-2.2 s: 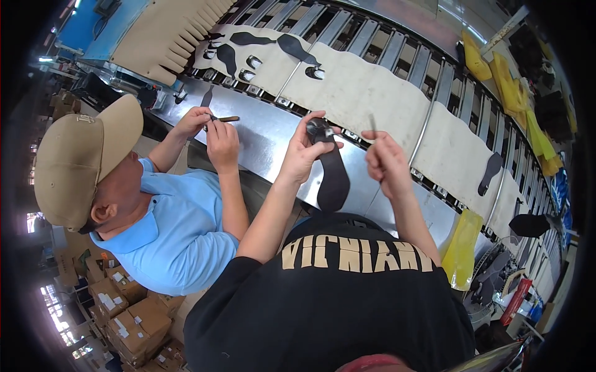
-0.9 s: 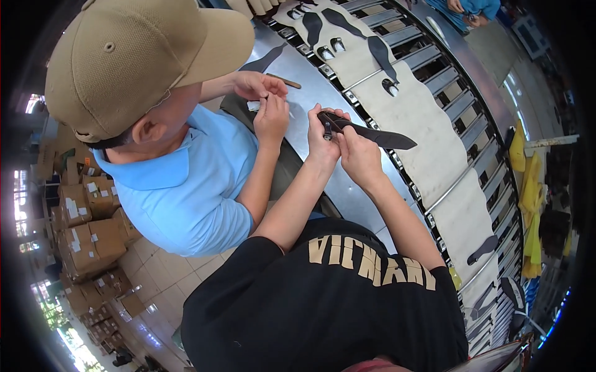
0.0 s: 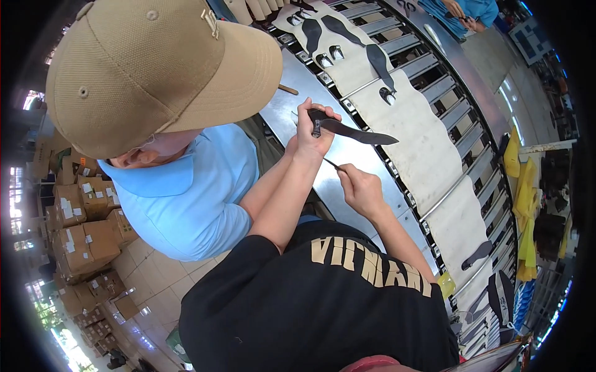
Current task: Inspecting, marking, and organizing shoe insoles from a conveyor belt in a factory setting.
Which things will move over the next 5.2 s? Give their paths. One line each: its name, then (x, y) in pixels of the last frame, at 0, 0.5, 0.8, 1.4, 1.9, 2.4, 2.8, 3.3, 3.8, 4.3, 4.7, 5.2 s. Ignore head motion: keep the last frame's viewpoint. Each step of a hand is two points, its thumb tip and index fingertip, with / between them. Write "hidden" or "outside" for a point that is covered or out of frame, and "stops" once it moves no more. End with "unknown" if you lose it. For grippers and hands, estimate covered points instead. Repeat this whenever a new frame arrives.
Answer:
black shoe sole with heel: (352, 132) (361, 155) (378, 165) (389, 177) (453, 196) stops
thin brown hand tool: (334, 166) (388, 164) (406, 161) (427, 180) (427, 224) (410, 208) (406, 201) (405, 198) stops
left hand: (306, 100)/(316, 110) (336, 106)/(355, 128) (353, 116)/(377, 130) (369, 161)/(367, 159) (331, 173)/(327, 168) (362, 206)/(367, 187) (362, 205)/(368, 185) unknown
right hand: (340, 175)/(341, 170) (375, 163)/(382, 153) (387, 158)/(387, 158) (412, 172)/(412, 175) (423, 210)/(421, 205) (407, 200)/(394, 201) (402, 194)/(390, 197) unknown

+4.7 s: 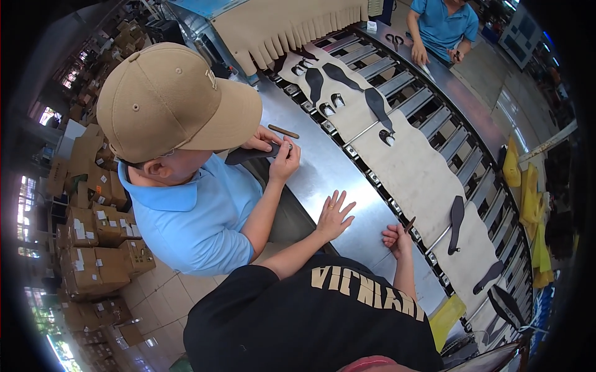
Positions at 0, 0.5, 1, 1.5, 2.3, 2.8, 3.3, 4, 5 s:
thin brown hand tool: (408, 229) (406, 228) (406, 226) (406, 226) (403, 223) (402, 225) (401, 224) (399, 222) (397, 220)

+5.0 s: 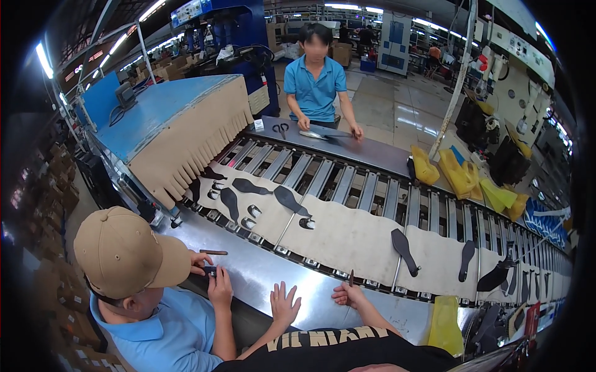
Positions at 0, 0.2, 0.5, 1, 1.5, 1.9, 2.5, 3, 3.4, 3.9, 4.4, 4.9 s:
thin brown hand tool: (350, 282) (351, 281) (353, 280) (351, 280) (349, 280) (349, 281) (346, 280) (346, 280) (344, 281) (364, 273) (342, 288) (341, 288)
right hand: (344, 283)/(335, 291) (343, 283)/(335, 291) (344, 282)/(335, 290) (343, 282)/(334, 290) (342, 282)/(333, 289) (342, 282)/(333, 290) (339, 282)/(333, 290) (339, 282)/(332, 290) (337, 281)/(331, 289) (368, 261)/(356, 257) (334, 284)/(325, 285) (333, 283)/(325, 284)

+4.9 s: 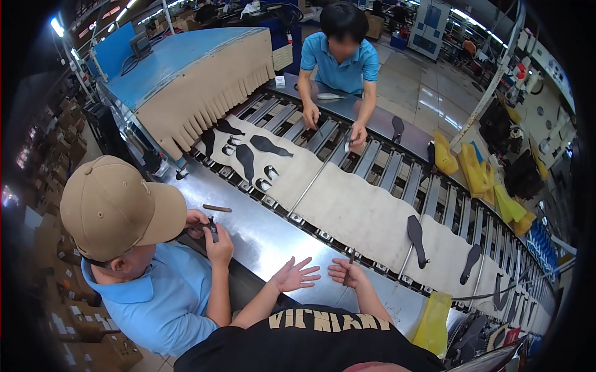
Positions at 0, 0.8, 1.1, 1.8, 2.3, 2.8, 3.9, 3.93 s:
thin brown hand tool: (349, 266) (349, 265) (349, 261) (348, 257) (345, 260) (342, 265) (337, 268) (336, 269)
right hand: (342, 260)/(334, 260) (339, 261)/(332, 261) (340, 261)/(331, 260) (340, 258)/(331, 260) (340, 258)/(332, 260) (338, 262)/(329, 263) (330, 263)/(324, 268) (327, 267)/(321, 272)

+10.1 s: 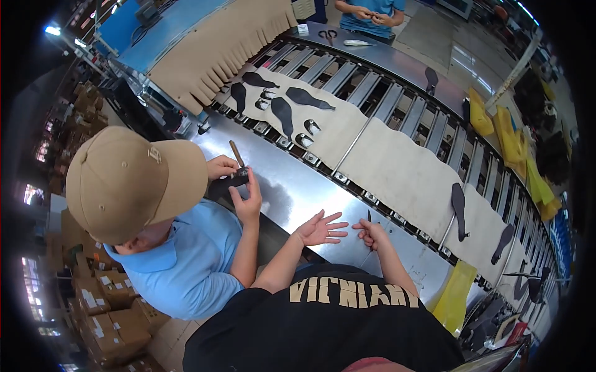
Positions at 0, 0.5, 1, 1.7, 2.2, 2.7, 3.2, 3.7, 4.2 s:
thin brown hand tool: (370, 223) (369, 223) (367, 222) (369, 222) (368, 224) (366, 214) (358, 219) (360, 219) (349, 219)
black shoe sole with heel: (228, 182) (228, 182) (228, 182) (228, 182) (303, 206) (325, 206) (322, 208) stops
right hand: (362, 221)/(354, 228) (361, 221)/(353, 228) (360, 219)/(352, 227) (361, 218)/(354, 226) (360, 218)/(353, 224) (342, 217)/(346, 200) (335, 219)/(336, 205) (341, 216)/(343, 203) (338, 217)/(340, 214)

